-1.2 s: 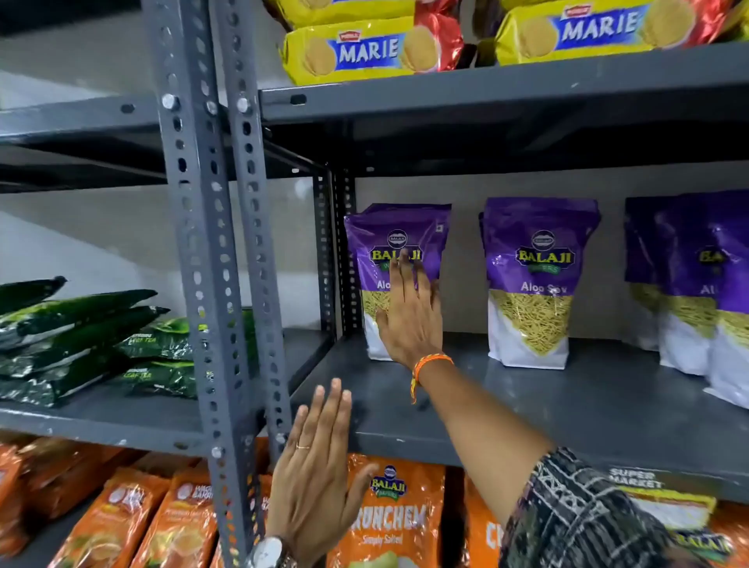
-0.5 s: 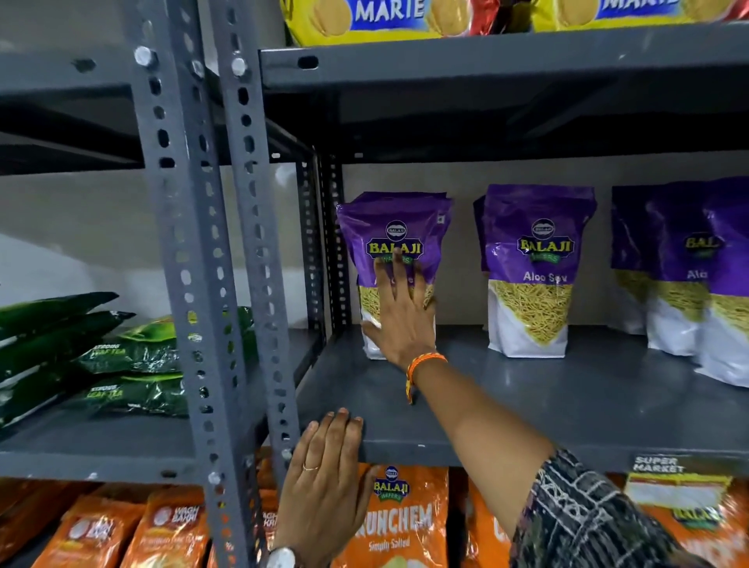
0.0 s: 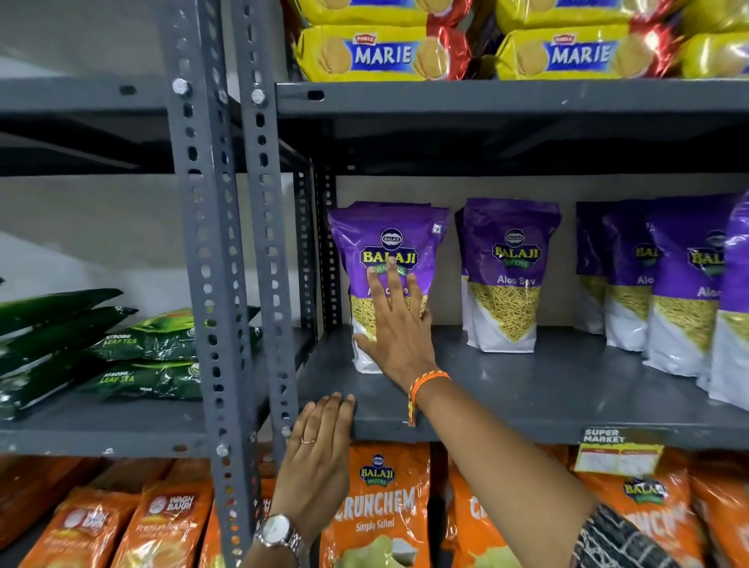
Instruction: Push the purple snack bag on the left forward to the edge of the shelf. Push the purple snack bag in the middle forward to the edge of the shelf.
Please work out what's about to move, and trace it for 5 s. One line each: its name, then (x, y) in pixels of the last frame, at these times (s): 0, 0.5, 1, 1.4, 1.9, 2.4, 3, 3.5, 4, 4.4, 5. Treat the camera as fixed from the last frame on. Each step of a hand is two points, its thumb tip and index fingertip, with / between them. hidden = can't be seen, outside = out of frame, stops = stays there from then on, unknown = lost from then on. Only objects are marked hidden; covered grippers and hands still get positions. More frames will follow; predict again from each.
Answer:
purple Balaji Aloo Sev snack bag: (508, 276) (508, 276) (508, 276) (508, 276) (508, 276) (509, 275) (537, 286) (573, 297) (596, 305) (592, 303) (583, 299)
left hand: (328, 451)/(340, 400) (324, 462)/(338, 415) (326, 469)/(338, 415) (401, 460)/(389, 418) (502, 431)/(465, 396) (503, 428)/(461, 402) (504, 432)/(460, 405) (504, 439)/(463, 408) stops
right hand: (356, 335)/(374, 268) (352, 351)/(374, 278) (351, 352)/(372, 279) (477, 290)/(503, 238) (486, 297)/(515, 255) (476, 322)/(498, 262) (500, 336)/(525, 264) (529, 359)/(561, 275) (551, 373)/(585, 282) (547, 374)/(582, 282) (535, 368)/(572, 281)

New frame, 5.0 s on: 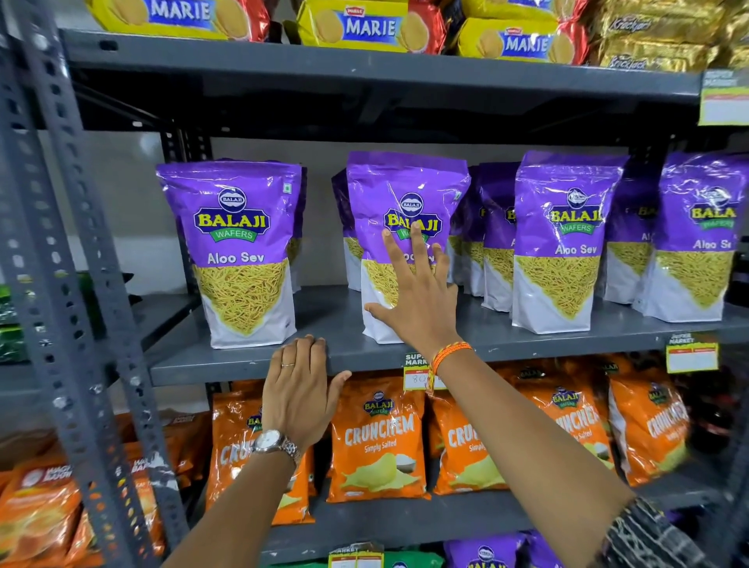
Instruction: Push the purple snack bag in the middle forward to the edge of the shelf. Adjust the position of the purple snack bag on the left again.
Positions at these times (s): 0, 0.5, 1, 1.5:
left hand: (342, 365)/(314, 351) (266, 398)/(223, 355) (183, 415)/(156, 365) (191, 414)/(158, 366)
right hand: (366, 308)/(390, 232) (288, 288)/(309, 225) (193, 318)/(219, 246) (203, 321)/(224, 250)

